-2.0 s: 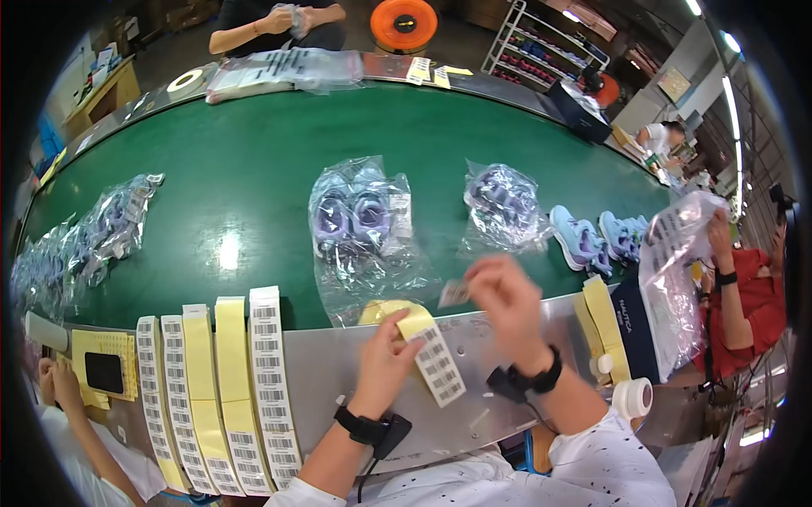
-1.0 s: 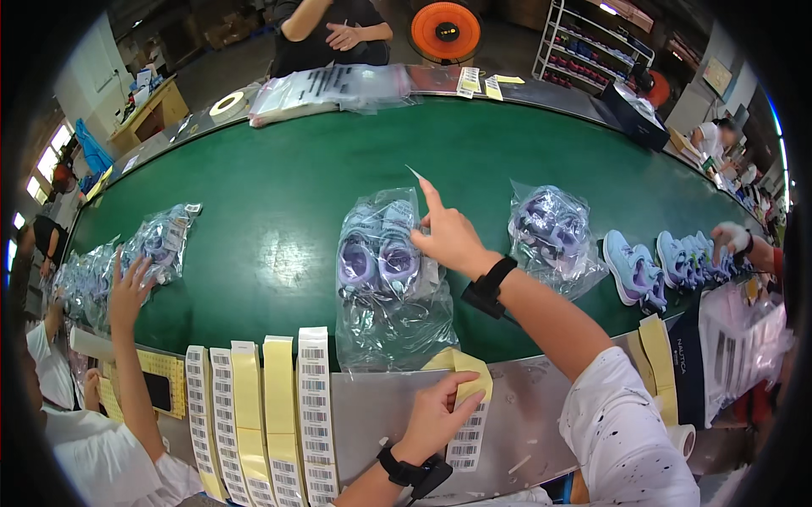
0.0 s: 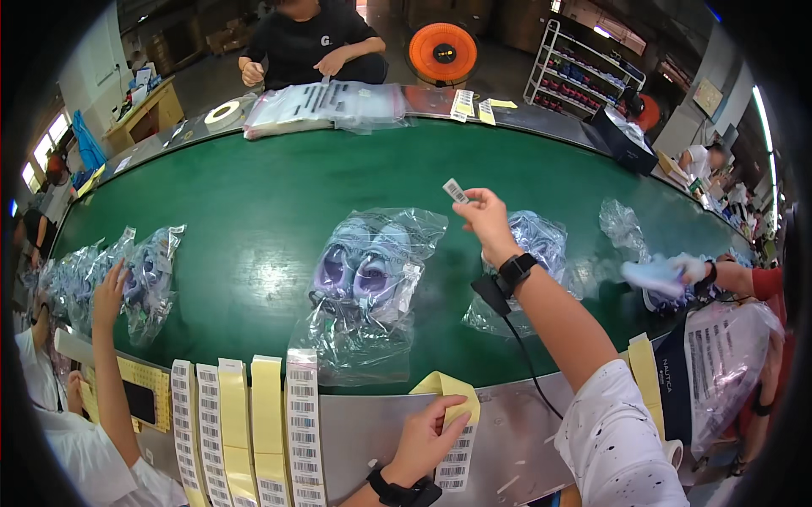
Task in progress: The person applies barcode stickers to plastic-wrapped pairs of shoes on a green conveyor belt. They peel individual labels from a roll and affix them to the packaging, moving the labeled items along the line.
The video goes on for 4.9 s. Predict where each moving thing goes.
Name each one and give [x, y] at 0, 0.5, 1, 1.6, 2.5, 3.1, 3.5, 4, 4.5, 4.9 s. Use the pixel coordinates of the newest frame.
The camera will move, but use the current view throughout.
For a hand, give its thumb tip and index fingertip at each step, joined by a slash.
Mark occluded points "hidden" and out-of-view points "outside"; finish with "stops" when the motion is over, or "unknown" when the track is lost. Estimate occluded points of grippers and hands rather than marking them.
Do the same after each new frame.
barcode label strip with yellow backing: [459, 408] [461, 409] [456, 404] [451, 401] [456, 407] [463, 401] [459, 402] [459, 388] [477, 392] [481, 392]
bagged pair of blue shoes: [368, 276] [356, 278] [330, 276] stops
bagged pair of blue shoes: [533, 253] [533, 253] [533, 253] [452, 278] [440, 275] [440, 275] [440, 275] [440, 275] [413, 276] [419, 277]
small barcode sticker: [455, 191] [420, 222] [408, 222] stops
small barcode sticker: hidden hidden hidden hidden hidden hidden hidden [473, 349] [458, 186] [492, 212]
left hand: [467, 418]/[464, 400] [465, 418]/[464, 400] [457, 415]/[449, 385] [447, 403]/[443, 381] [451, 409]/[451, 393] [466, 413]/[458, 387] [457, 409]/[449, 383] [458, 396]/[448, 375] [484, 409]/[474, 383] [487, 405]/[476, 382]
right hand: [455, 206]/[461, 194] [422, 219]/[429, 220] [451, 214]/[453, 185] [493, 263]/[488, 246] [479, 401]/[477, 394] [512, 353]/[514, 349] [465, 392]/[465, 384] [484, 349]/[486, 344] [442, 209]/[456, 189] [478, 246]/[491, 221]

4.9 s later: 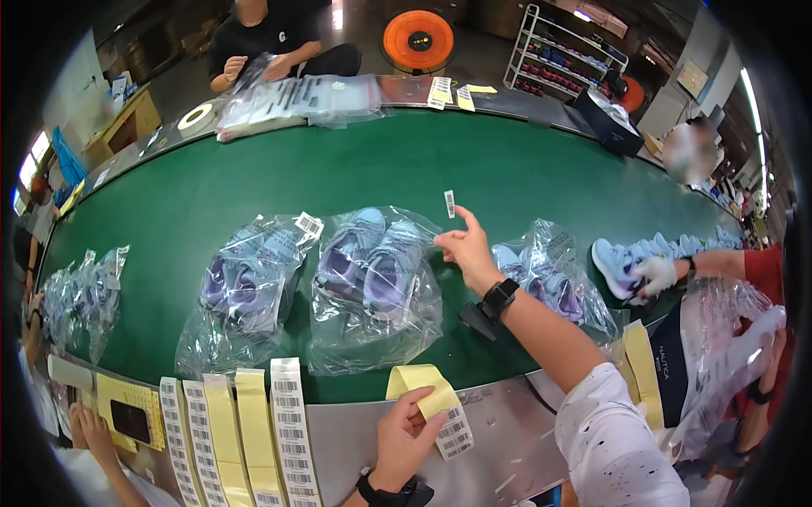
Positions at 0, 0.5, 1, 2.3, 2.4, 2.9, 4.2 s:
barcode label strip with yellow backing: [438, 401] [438, 401] [437, 402] hidden hidden [409, 382] [444, 398]
bagged pair of blue shoes: [374, 276] [357, 279] [263, 253] stops
bagged pair of blue shoes: [548, 276] [548, 276] [548, 276] [548, 276] [548, 276] [548, 276] [404, 268]
small barcode sticker: [449, 203] [416, 213] [408, 222] stops
left hand: [444, 415]/[432, 390] [442, 415]/[431, 390] [437, 412]/[426, 386] [416, 400]/[411, 387] [419, 401]/[414, 387] [430, 410]/[417, 380] [451, 415]/[442, 388]
right hand: [436, 240]/[451, 211] [418, 209]/[419, 211] [433, 222]/[444, 194] [421, 400]/[418, 386] [422, 399]/[419, 386] [453, 410]/[454, 405] [463, 210]/[476, 197]

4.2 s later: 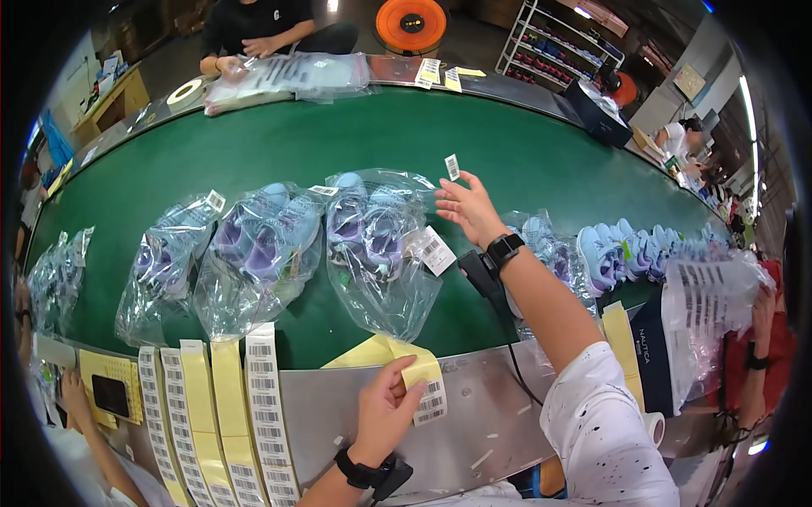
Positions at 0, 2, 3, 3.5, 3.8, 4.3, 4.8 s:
barcode label strip with yellow backing: [416, 369] [353, 350] [383, 367] [353, 377] [341, 375] [346, 361] [355, 356]
bagged pair of blue shoes: [378, 238] [216, 256] stops
bagged pair of blue shoes: [548, 260] [548, 260] [548, 260] [548, 260] [548, 260] [548, 260] [319, 272]
small barcode sticker: [452, 166] [254, 202] stops
small barcode sticker: hidden hidden hidden hidden [385, 421] [382, 282] [379, 170]
left hand: [422, 386]/[414, 359] [396, 378]/[385, 343] [421, 401]/[428, 389] [390, 434]/[398, 421] [374, 424]/[380, 411] [376, 408]/[366, 376] [388, 412]/[384, 384]

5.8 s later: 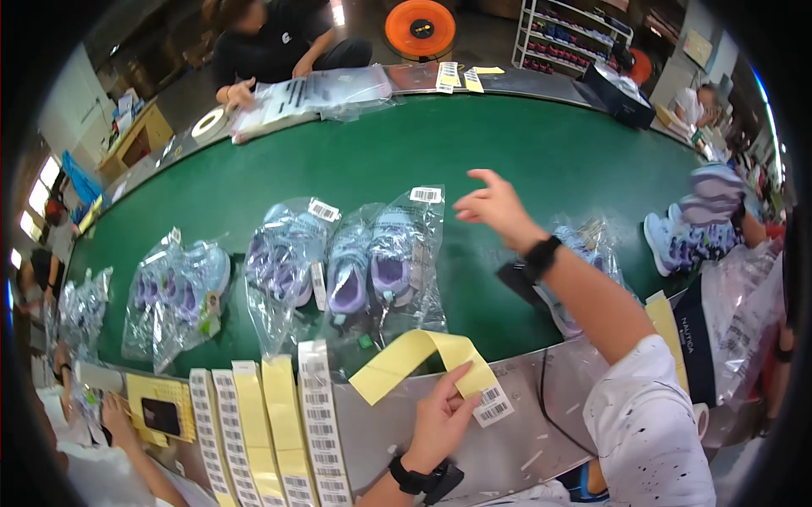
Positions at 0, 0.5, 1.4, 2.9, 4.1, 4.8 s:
barcode label strip with yellow backing: [438, 345] [484, 360] [456, 350] [454, 344] [460, 328] [432, 314]
bagged pair of blue shoes: [577, 273] [542, 282] [446, 257] [423, 260] [436, 258] [436, 258]
bagged pair of blue shoes: hidden hidden hidden [591, 250] [591, 250] [500, 256]
small barcode sticker: hidden hidden hidden [470, 166] [486, 194] [486, 194]
small barcode sticker: hidden hidden hidden hidden [510, 391] [480, 380]
left hand: [476, 400]/[463, 364] [505, 403]/[504, 378] [486, 384]/[485, 368] [491, 388]/[486, 370] [499, 386]/[486, 361] [467, 371]/[464, 362]
right hand: [462, 202]/[462, 190] [564, 282]/[575, 246] [504, 381]/[502, 359] [455, 191]/[465, 172] [535, 194]/[533, 175] [492, 293]/[498, 268]

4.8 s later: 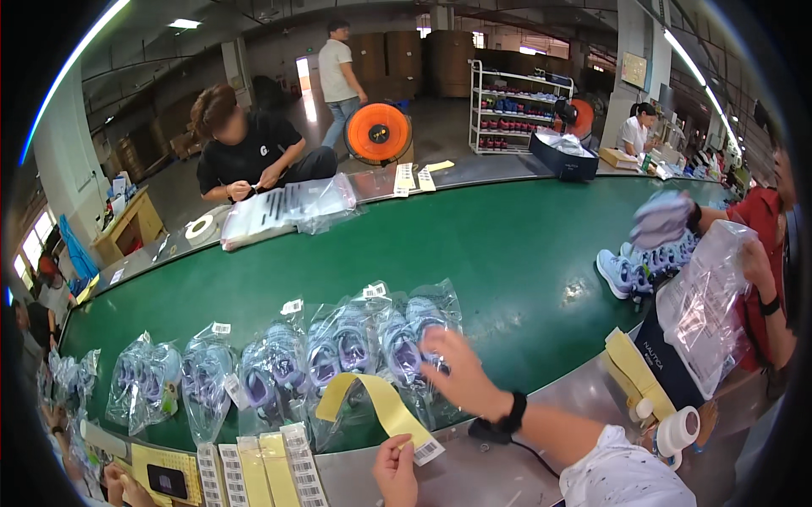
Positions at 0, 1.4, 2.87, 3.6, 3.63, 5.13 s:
barcode label strip with yellow backing: [378, 395] [416, 399] [422, 404] [421, 398] [420, 399] hidden
long barcode label strip: [233, 475] [233, 475] [233, 475] [233, 475] [233, 475] outside
bagged pair of blue shoes: [419, 342] [423, 343] [404, 345] [396, 347] [395, 348] [338, 368]
small barcode sticker: [428, 450] [472, 436] [427, 284] [428, 289] [423, 290] hidden
left hand: [414, 443]/[411, 435] [452, 440]/[453, 431] [474, 435]/[466, 419] [483, 428]/[477, 415] [482, 428]/[477, 417] outside
right hand: [430, 374]/[434, 352] [469, 433]/[466, 427] [430, 278]/[433, 280] [428, 283]/[428, 262] [428, 284]/[423, 260] [440, 497]/[428, 495]

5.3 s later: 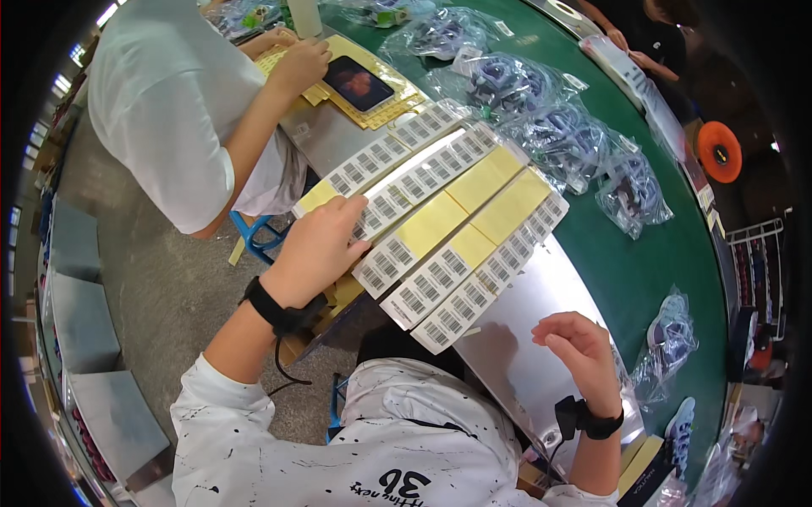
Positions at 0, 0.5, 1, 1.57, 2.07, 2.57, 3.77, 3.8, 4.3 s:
long barcode label strip: [412, 188] [417, 184] [443, 161] [442, 162] [448, 155] [451, 159] [441, 147] [437, 144] [456, 157]
left hand: [359, 245]/[359, 206] [357, 237]/[360, 204] [418, 199]/[413, 175] [430, 184]/[419, 160] [424, 179]/[411, 174] [421, 180]/[412, 173] [433, 201]/[421, 174] [434, 201]/[422, 175] [430, 210]/[429, 177]
right hand: [548, 339]/[542, 325] [495, 323]/[494, 307] [451, 291]/[452, 278] [456, 262]/[450, 257] [445, 204]/[438, 185] [447, 205]/[439, 189] [445, 160]/[444, 177] [445, 158]/[443, 176] [479, 153]/[468, 164]

